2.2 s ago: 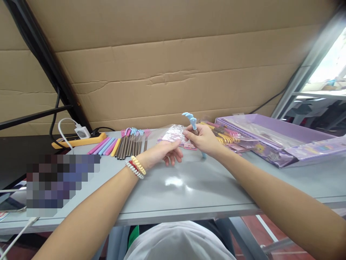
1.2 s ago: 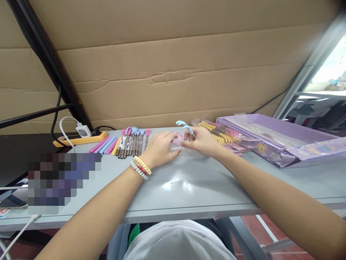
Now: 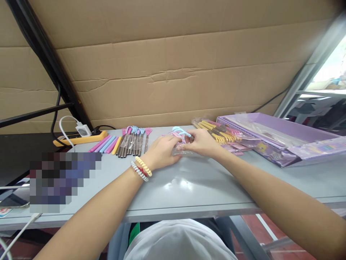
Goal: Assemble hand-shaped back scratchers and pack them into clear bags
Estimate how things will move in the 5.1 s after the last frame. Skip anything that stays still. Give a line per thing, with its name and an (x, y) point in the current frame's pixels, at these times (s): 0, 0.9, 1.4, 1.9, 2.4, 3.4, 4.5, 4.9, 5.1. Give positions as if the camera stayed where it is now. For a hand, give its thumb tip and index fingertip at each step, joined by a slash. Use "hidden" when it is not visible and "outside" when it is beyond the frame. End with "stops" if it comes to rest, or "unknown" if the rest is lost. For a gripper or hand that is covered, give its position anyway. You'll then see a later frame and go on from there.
light blue hand-shaped back scratcher: (191, 136) (189, 142) (189, 143) (190, 141) (190, 137) (192, 135) (195, 131) (201, 130) (197, 136)
clear plastic bag: (150, 142) (150, 143) (150, 143) (149, 143) (147, 143) (143, 143) stops
left hand: (180, 155)/(182, 146) (179, 156)/(182, 149) (178, 155)/(182, 150) (178, 152)/(181, 147) (176, 148)/(174, 149) (174, 144)/(170, 145) (172, 145)/(172, 139) (172, 149)/(174, 133) (172, 149)/(176, 131)
right hand: (176, 148)/(187, 145) (177, 149)/(188, 148) (177, 151)/(187, 148) (178, 150)/(187, 147) (176, 144)/(189, 144) (185, 137)/(179, 134) (190, 129)/(199, 136) (185, 136)/(191, 133) (186, 138)/(187, 140)

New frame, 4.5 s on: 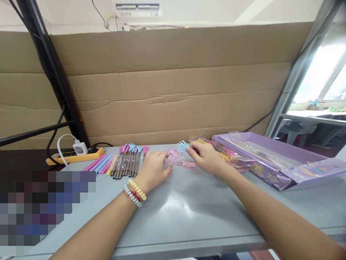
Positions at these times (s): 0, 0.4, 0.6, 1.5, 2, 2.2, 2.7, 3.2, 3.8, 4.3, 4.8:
light blue hand-shaped back scratcher: (191, 151) (197, 151) (194, 156) (196, 160) (193, 163) (193, 164) (196, 160) (193, 163) (190, 167) (194, 159) (192, 162)
clear plastic bag: (140, 162) (140, 161) (141, 162) (141, 163) (142, 163) (142, 164) (142, 163) (142, 163) (142, 162) (162, 142) (172, 149)
left hand: (170, 165)/(169, 159) (170, 169)/(172, 152) (170, 170)/(173, 151) (170, 168)/(174, 154) (171, 171)/(178, 156) (172, 171)/(178, 156) (166, 165)/(172, 151) (165, 164)/(173, 151) (169, 168)/(178, 154) (172, 149)/(175, 159) (172, 150)/(167, 150)
right hand: (187, 149)/(196, 156) (183, 156)/(188, 154) (183, 159)/(185, 161) (183, 158)/(195, 164) (183, 166)/(181, 166) (184, 166)/(187, 171) (184, 165)/(190, 167) (185, 161)/(186, 168) (179, 171)/(182, 174) (182, 160)/(185, 166) (181, 165)/(179, 163)

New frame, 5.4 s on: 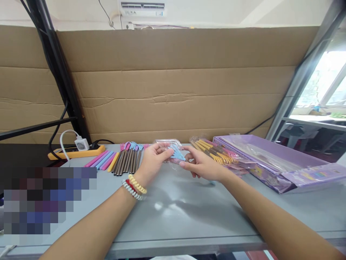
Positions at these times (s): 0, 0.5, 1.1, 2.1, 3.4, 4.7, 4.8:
light blue hand-shaped back scratcher: (188, 160) (175, 152) (173, 153) (175, 150) (174, 154) (168, 151) (168, 152)
clear plastic bag: (170, 149) (162, 146) (160, 144) (150, 119) (145, 125) (139, 136) (139, 136)
left hand: (175, 150)/(171, 146) (169, 146)/(162, 139) (171, 150)/(165, 145) (176, 161)/(175, 155) (176, 150)/(180, 158) (176, 150)/(177, 155) (169, 146)/(172, 149)
right hand: (180, 165)/(178, 153) (180, 164)/(185, 170) (177, 165)/(171, 155) (176, 165)/(174, 150) (178, 172)/(173, 153) (184, 167)/(175, 157) (184, 167)/(176, 157)

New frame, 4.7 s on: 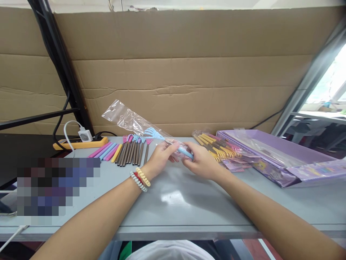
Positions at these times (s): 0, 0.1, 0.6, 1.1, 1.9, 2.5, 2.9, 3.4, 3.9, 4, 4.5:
light blue hand-shaped back scratcher: (171, 144) (171, 144) (170, 146) (170, 146) (170, 148) (174, 151) (176, 152) (176, 151) (162, 141) (163, 141) (164, 144)
clear plastic bag: (142, 127) (142, 127) (145, 132) (141, 131) (139, 131) (142, 130) (143, 130) (144, 128) (140, 133) (146, 138) (154, 139)
left hand: (179, 142)/(181, 147) (173, 137)/(175, 142) (175, 139)/(179, 147) (171, 138)/(178, 145) (177, 144)/(177, 142) (182, 150)/(183, 149) (183, 153)/(183, 150) (183, 154)/(185, 150) (165, 132)/(163, 137) (165, 132)/(163, 137) (181, 142)/(182, 147)
right hand: (187, 159)/(178, 150) (187, 159)/(179, 150) (188, 162)/(177, 152) (186, 163)/(178, 155) (186, 165)/(181, 159) (188, 167)/(176, 157) (188, 168)/(180, 161) (187, 168)/(181, 161) (184, 155)/(181, 146) (187, 149)/(185, 146) (187, 151)/(182, 147)

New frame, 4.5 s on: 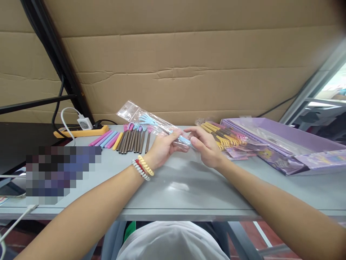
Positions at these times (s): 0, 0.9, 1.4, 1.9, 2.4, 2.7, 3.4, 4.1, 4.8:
light blue hand-shaped back scratcher: (166, 131) (163, 129) (158, 123) (151, 120) (162, 124) (163, 125) (171, 127) (173, 124) (178, 115)
clear plastic bag: (155, 125) (157, 125) (150, 116) (136, 108) (150, 110) (152, 110) (161, 108) (165, 105) (176, 102)
left hand: (184, 129)/(184, 134) (174, 121)/(176, 130) (189, 136)/(186, 141) (183, 130)/(180, 134) (190, 142)/(190, 146) (190, 144)/(189, 147) (190, 150)/(189, 151) (191, 146)/(188, 151) (189, 146)/(191, 138)
right hand: (190, 138)/(184, 134) (194, 147)/(194, 144) (184, 151)/(193, 148) (187, 141)/(187, 137) (186, 153)/(185, 150) (182, 154)/(183, 142) (182, 157)/(186, 158) (184, 156)/(187, 159) (183, 141)/(192, 149)

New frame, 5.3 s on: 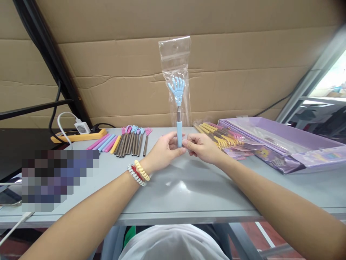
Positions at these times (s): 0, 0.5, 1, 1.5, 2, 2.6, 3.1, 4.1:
light blue hand-shaped back scratcher: (179, 114) (180, 117) (182, 120) (174, 116) (186, 124) (188, 126) (189, 128) (184, 131)
clear plastic bag: (177, 92) (180, 104) (184, 111) (175, 106) (191, 119) (194, 122) (198, 120) (190, 125)
left hand: (190, 149)/(189, 136) (189, 145)/(189, 139) (190, 144)/(189, 143) (177, 138)/(180, 139) (175, 138)/(180, 134) (173, 139)/(177, 136) (174, 143)/(177, 137) (176, 143)/(172, 143)
right hand: (181, 142)/(190, 150) (180, 144)/(185, 154) (180, 145)/(182, 152) (196, 127)/(200, 132) (190, 133)/(191, 134) (208, 118)/(207, 118) (205, 117)/(206, 120) (197, 128)/(200, 128)

